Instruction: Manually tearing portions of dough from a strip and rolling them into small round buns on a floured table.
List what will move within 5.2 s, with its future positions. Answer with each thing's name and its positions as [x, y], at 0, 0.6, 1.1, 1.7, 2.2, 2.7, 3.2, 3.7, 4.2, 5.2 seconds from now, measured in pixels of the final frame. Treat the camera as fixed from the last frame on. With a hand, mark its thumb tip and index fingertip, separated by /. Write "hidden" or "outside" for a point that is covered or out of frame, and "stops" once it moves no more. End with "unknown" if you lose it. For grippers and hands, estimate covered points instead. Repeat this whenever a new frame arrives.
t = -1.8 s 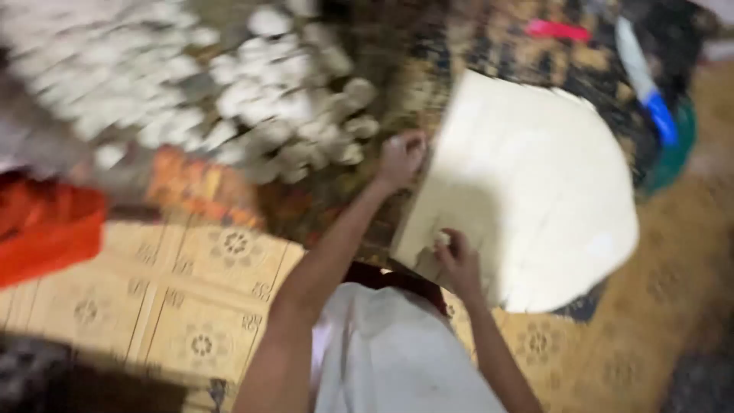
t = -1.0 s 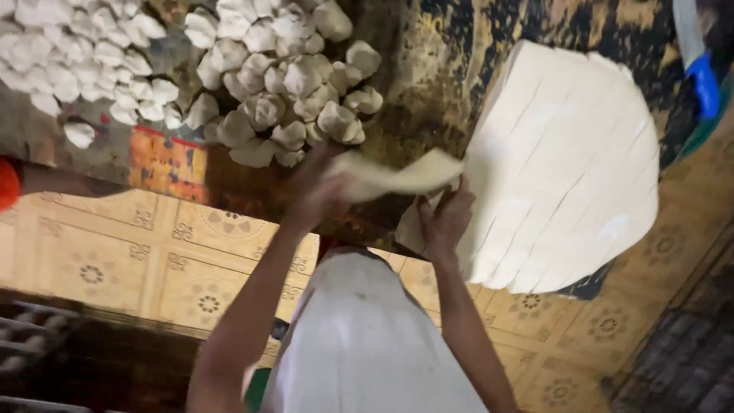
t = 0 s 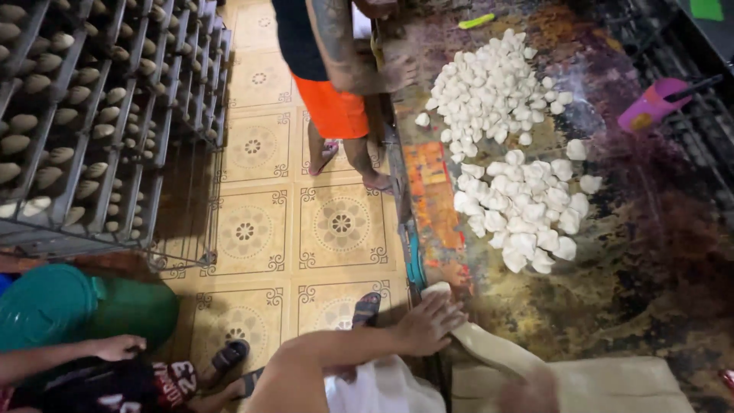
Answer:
long dough strip: [505, 353] [510, 350] [518, 358] [549, 372] [556, 374] [548, 376] [543, 391] [535, 382] [547, 399] [552, 412]
left hand: [451, 338]/[468, 316] [460, 297]/[466, 279] [458, 317]/[450, 321] [496, 315]/[482, 317] [484, 341]/[490, 327] [496, 317]/[484, 317] [485, 343]/[492, 338] [488, 347]/[488, 346] [529, 293]/[520, 283] [512, 340]/[498, 340]
right hand: [520, 384]/[515, 370] [475, 321]/[484, 307] [441, 330]/[454, 312] [470, 334]/[476, 337] [459, 328]/[474, 318] [478, 327]/[476, 338] [471, 336]/[485, 322] [478, 353]/[495, 347] [477, 346]/[485, 340] [483, 349]/[491, 356]

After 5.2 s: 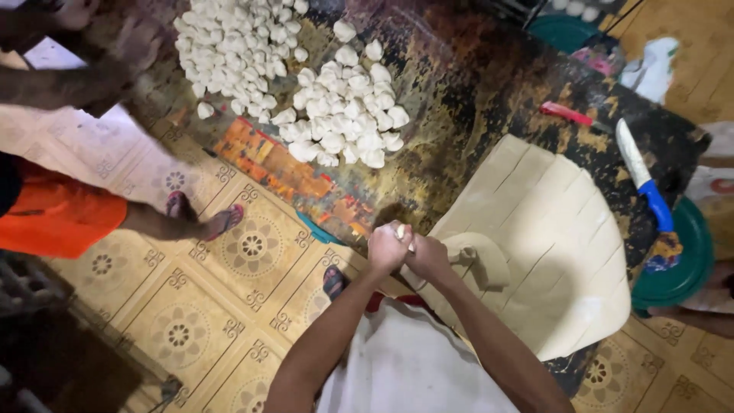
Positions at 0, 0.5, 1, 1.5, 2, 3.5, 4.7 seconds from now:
long dough strip: [470, 244] [467, 258] [479, 259] [420, 249] [407, 262] [406, 251] [406, 253]
small dough piece: hidden hidden [411, 237] [365, 181] stops
small dough piece: hidden hidden hidden [397, 182] [403, 160] stops
left hand: [409, 226]/[403, 233] [414, 233]/[409, 205] [427, 240]/[427, 234] [414, 193]/[399, 187] [422, 249]/[422, 231] [415, 237]/[414, 229] [417, 253]/[415, 238]
right hand: [399, 250]/[410, 247] [402, 247]/[405, 217] [416, 252]/[431, 232] [411, 250]/[414, 234] [418, 253]/[417, 237] [413, 257]/[418, 232] [413, 264]/[417, 238]

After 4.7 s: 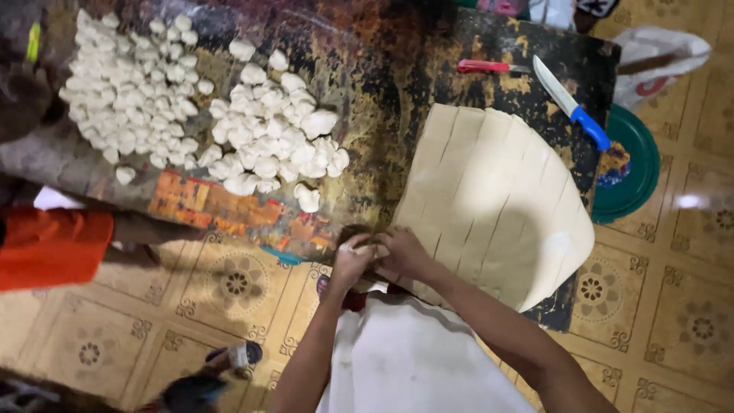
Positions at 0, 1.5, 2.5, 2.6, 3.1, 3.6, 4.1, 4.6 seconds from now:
long dough strip: [369, 255] [370, 254] [428, 242] [411, 241] hidden hidden hidden hidden
long dough strip: [417, 187] [417, 187] [428, 182] [427, 182] [340, 217] [335, 221] [392, 234] [386, 217]
left hand: [380, 251]/[375, 236] [322, 203]/[306, 184] [443, 134]/[444, 115] [434, 140]/[433, 125] [258, 228]/[255, 221] [308, 230]/[303, 205] [330, 270]/[325, 240] [317, 185]/[301, 158]
right hand: [377, 264]/[374, 237] [364, 263]/[371, 240] [425, 246]/[430, 239] [406, 243]/[414, 237] [368, 232]/[386, 222] [341, 260]/[340, 253] [421, 250]/[424, 232] [332, 200]/[349, 180]

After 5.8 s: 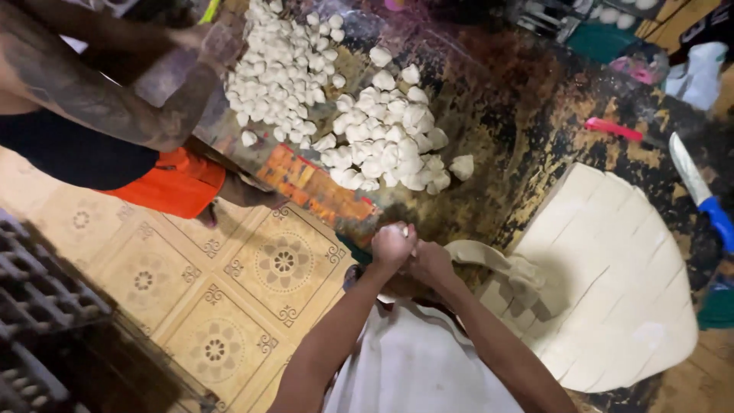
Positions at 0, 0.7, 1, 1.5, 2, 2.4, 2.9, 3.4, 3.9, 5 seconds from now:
long dough strip: [482, 255] [483, 261] [481, 261] [500, 267] [507, 269] [504, 264] [502, 264] [507, 274] [510, 271] [521, 281]
left hand: [411, 226]/[404, 237] [415, 249]/[414, 244] [424, 236]/[416, 240] [417, 219]/[415, 192] [428, 245]/[422, 245] [422, 218]/[412, 225] [432, 253]/[434, 242] [448, 253]/[447, 248] [464, 243]/[456, 244] [473, 268]/[476, 258]
right hand: [405, 258]/[412, 255] [420, 268]/[419, 241] [421, 255]/[424, 250] [410, 242]/[418, 230] [428, 261]/[438, 243] [422, 252]/[430, 253] [435, 265]/[435, 244] [456, 276]/[457, 257] [458, 246]/[460, 245] [476, 275]/[473, 260]

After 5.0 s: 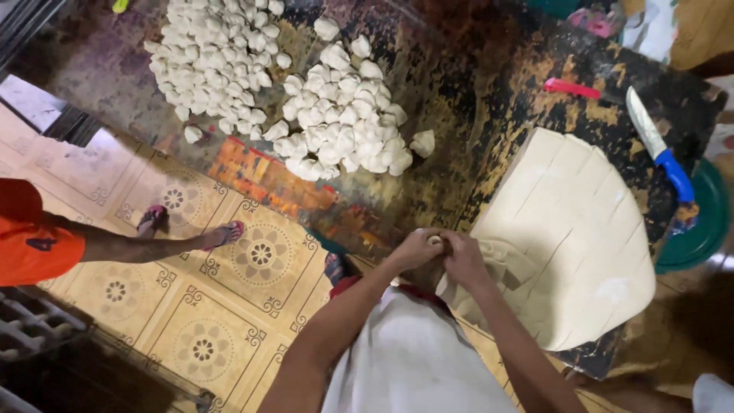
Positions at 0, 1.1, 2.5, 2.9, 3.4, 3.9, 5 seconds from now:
long dough strip: [491, 255] [496, 254] [430, 247] [424, 239] [412, 243] [434, 241] [395, 223]
small dough piece: hidden [453, 224] [439, 94] stops
small dough piece: hidden hidden hidden [416, 228] [401, 192] [378, 179] [378, 179]
left hand: [443, 247]/[447, 236] [466, 226]/[456, 226] [435, 244]/[434, 234] [430, 228]/[425, 231] [412, 186]/[401, 192] [399, 237]/[406, 214] [394, 214]/[388, 221]
right hand: [446, 253]/[442, 239] [453, 252]/[459, 250] [430, 263]/[438, 244] [417, 250]/[430, 226] [402, 246]/[408, 242] [393, 248]/[398, 223] [389, 247]/[388, 238]

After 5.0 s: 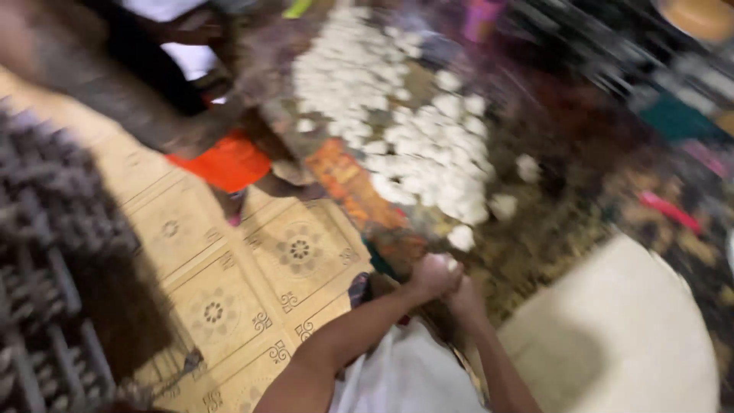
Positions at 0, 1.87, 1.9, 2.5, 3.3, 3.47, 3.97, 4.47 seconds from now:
long dough strip: [454, 272] [456, 283] [453, 279] [443, 296] [476, 279] [542, 269] hidden hidden
long dough strip: [554, 307] [554, 307] [554, 307] [554, 307] [554, 307] [554, 307] [541, 299] [503, 306]
small dough piece: [450, 264] [469, 238] stops
left hand: [456, 263]/[446, 267] [457, 292]/[448, 292] [459, 282]/[449, 284] [447, 312]/[452, 299] [489, 284]/[489, 285] [558, 282]/[557, 283] [641, 243]/[636, 237] [434, 256]/[430, 258]
right hand: [441, 291]/[442, 283] [446, 299]/[445, 288] [444, 294]/[446, 286] [441, 312]/[448, 293] [482, 336]/[489, 333] [516, 335]/[519, 326] [580, 357]/[573, 350] [530, 325]/[566, 327]

